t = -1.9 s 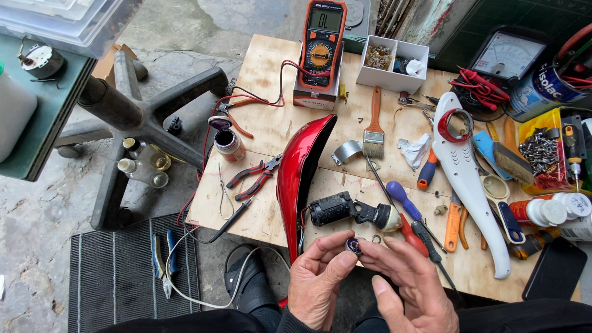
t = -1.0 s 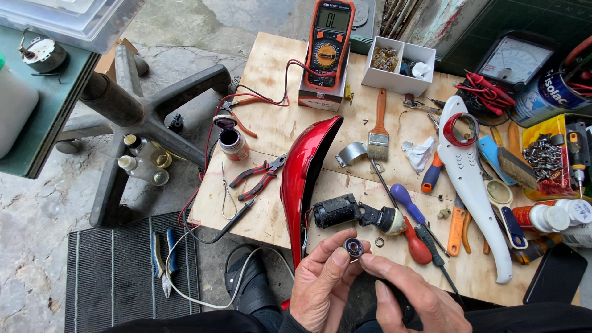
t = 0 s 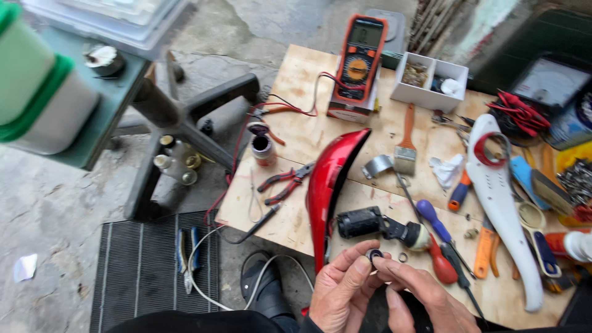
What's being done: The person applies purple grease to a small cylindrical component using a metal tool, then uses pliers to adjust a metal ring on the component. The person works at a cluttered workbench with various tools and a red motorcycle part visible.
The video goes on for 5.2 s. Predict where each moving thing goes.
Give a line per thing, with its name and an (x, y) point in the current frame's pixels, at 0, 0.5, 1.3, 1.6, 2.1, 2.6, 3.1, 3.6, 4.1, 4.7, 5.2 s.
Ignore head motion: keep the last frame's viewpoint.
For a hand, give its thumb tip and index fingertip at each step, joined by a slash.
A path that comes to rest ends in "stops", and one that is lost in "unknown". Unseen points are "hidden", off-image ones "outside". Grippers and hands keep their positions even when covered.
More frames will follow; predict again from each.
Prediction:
small ball bearing: (375, 256) (195, 249) (207, 248) (208, 248) (206, 245) (226, 245) (231, 243) (235, 241) (236, 240) (248, 224) (303, 213)
twisted wire loop tool: (253, 200) (253, 200) (251, 216) (254, 217) (264, 149) (268, 139) (270, 140) (273, 140) (275, 128) (292, 137) (370, 251)
left hand: (365, 264)/(376, 245) (184, 264)/(192, 241) (198, 261)/(201, 243) (201, 261)/(202, 242) (197, 257)/(200, 240) (218, 254)/(221, 238) (224, 254)/(226, 237) (229, 251)/(230, 236) (229, 251)/(231, 234) (240, 231)/(245, 216) (291, 222)/(299, 203)
right hand: (396, 286)/(387, 257) (247, 214)/(242, 213) (239, 202)/(247, 203) (238, 204)/(247, 205) (250, 157)/(253, 151) (268, 143)/(268, 137) (262, 136)/(276, 145) (273, 127)/(275, 142) (282, 119)/(279, 135) (321, 125)/(309, 137) (423, 307)/(413, 273)

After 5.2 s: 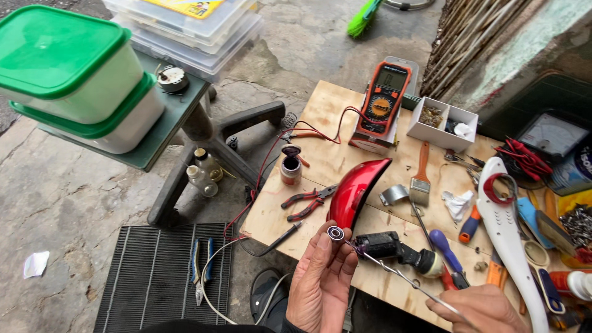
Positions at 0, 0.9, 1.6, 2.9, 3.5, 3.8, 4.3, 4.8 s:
small ball bearing: (335, 233) (357, 244) (354, 244) (362, 245) (357, 241) (342, 236) (300, 243) (310, 248)
twisted wire loop tool: (398, 274) (404, 286) (398, 287) (398, 274) (400, 272) (419, 271) (300, 162) (281, 205)
left hand: (326, 241)/(330, 223) (346, 246)/(360, 239) (339, 243)/(352, 235) (352, 253)/(357, 233) (349, 250)/(351, 230) (333, 245)/(336, 226) (291, 251)/(296, 237) (300, 256)/(304, 241)
right hand: (451, 329)/(441, 297) (421, 329)/(420, 302) outside/(416, 314) (428, 280)/(412, 282) (438, 285)/(418, 288) (452, 280)/(428, 281) (318, 161)/(310, 164) (306, 205)/(294, 209)

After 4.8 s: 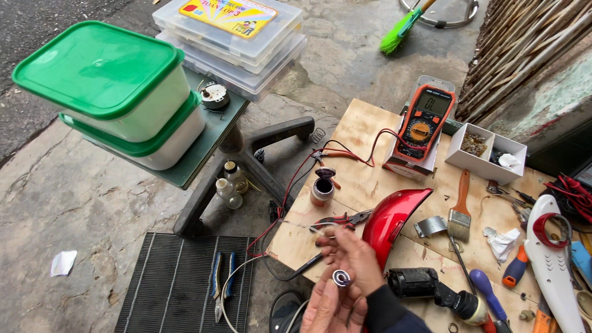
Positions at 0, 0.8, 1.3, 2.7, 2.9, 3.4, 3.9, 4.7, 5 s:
small ball bearing: (341, 277) (333, 275) (394, 304) (403, 304) (409, 307) (412, 312) (401, 305) (404, 306) (406, 308)
twisted wire loop tool: (313, 228) (290, 233) stops
left hand: (331, 286)/(334, 268) (321, 286)/(325, 263) (385, 314)/(389, 281) (404, 319)/(393, 283) (412, 323)/(400, 289) (413, 325)/(404, 288) (390, 310)/(396, 290) (398, 313)/(397, 291) (400, 314)/(400, 291)
right hand: (338, 230)/(325, 232) (316, 234)/(307, 255) outside/(448, 312) outside/(433, 311) outside/(438, 310) outside/(458, 300) outside/(453, 307) outside/(443, 317) outside/(471, 316)

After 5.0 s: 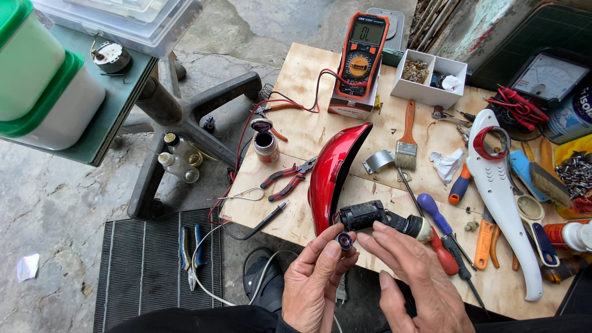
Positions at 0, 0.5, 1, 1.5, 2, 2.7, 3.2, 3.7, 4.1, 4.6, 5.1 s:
small ball bearing: (344, 240) (344, 240) (343, 242) (343, 241) (344, 244) (338, 239) (341, 244) (346, 243) (366, 243) (410, 246) (409, 237)
left hand: (335, 247)/(340, 227) (337, 248)/(339, 227) (332, 248)/(337, 226) (332, 247)/(338, 229) (337, 249)/(339, 232) (329, 245)/(332, 229) (335, 249)/(339, 234) (335, 248)/(340, 234) (356, 247)/(361, 232) (398, 246)/(408, 236) (399, 237)/(406, 228)
right hand: (385, 273)/(380, 232) (376, 280)/(365, 233) (397, 274)/(395, 221) (376, 279)/(370, 227) (370, 277)/(363, 226) (376, 280)/(365, 239) (368, 277)/(356, 238) (378, 269)/(362, 236) (413, 282)/(404, 243) (485, 269)/(487, 232) (505, 270)/(520, 230)

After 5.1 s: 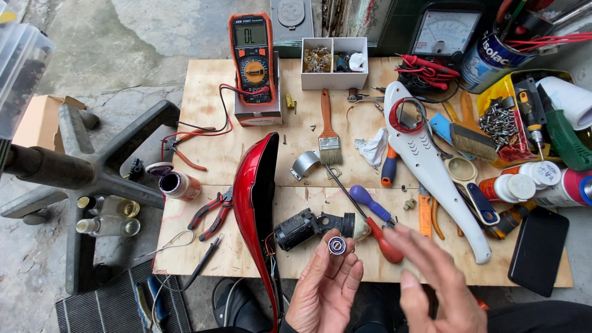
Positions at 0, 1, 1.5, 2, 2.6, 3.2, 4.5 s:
small ball bearing: (337, 245) (306, 261) (319, 268) (334, 266) (339, 266) (337, 264) (319, 248)
thin metal ring: (348, 249) (348, 249) (350, 249) (354, 261) (344, 264) (348, 263) (354, 258)
left hand: (323, 251)/(335, 233) (294, 268)/(299, 252) (309, 271)/(314, 257) (325, 266)/(328, 253) (331, 268)/(337, 254) (328, 265)/(333, 253) (332, 257)/(313, 239)
right hand: (405, 277)/(412, 229) (352, 261)/(355, 243) (349, 255)/(353, 248) (363, 261)/(356, 262) (351, 266)/(348, 266) (357, 261)/(351, 266) (362, 255)/(356, 263)

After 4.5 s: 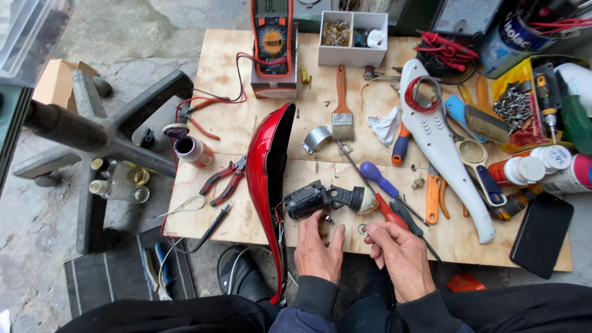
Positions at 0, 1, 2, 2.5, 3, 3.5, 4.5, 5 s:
thin metal ring: (363, 228) (351, 236) (350, 235) (361, 235) (368, 251) (336, 221) (323, 213) (328, 214)
crumpled white tissue: (385, 126) (385, 126) (385, 126) (385, 126) (385, 126) (382, 117) (371, 131) (382, 112)
left hand: (340, 228)/(321, 211) (348, 240)/(347, 237) (343, 234)/(344, 235) (354, 229)/(369, 243) (364, 245)/(366, 255) (329, 221)/(336, 221) (315, 212)/(319, 214) (320, 215)/(324, 214)
right hand: (370, 226)/(364, 234) (360, 234)/(355, 243) (362, 234)/(355, 235) (373, 238)/(372, 235) (383, 259)/(372, 246) (378, 132)/(382, 118) (378, 127)/(368, 132) (387, 111)/(381, 78)

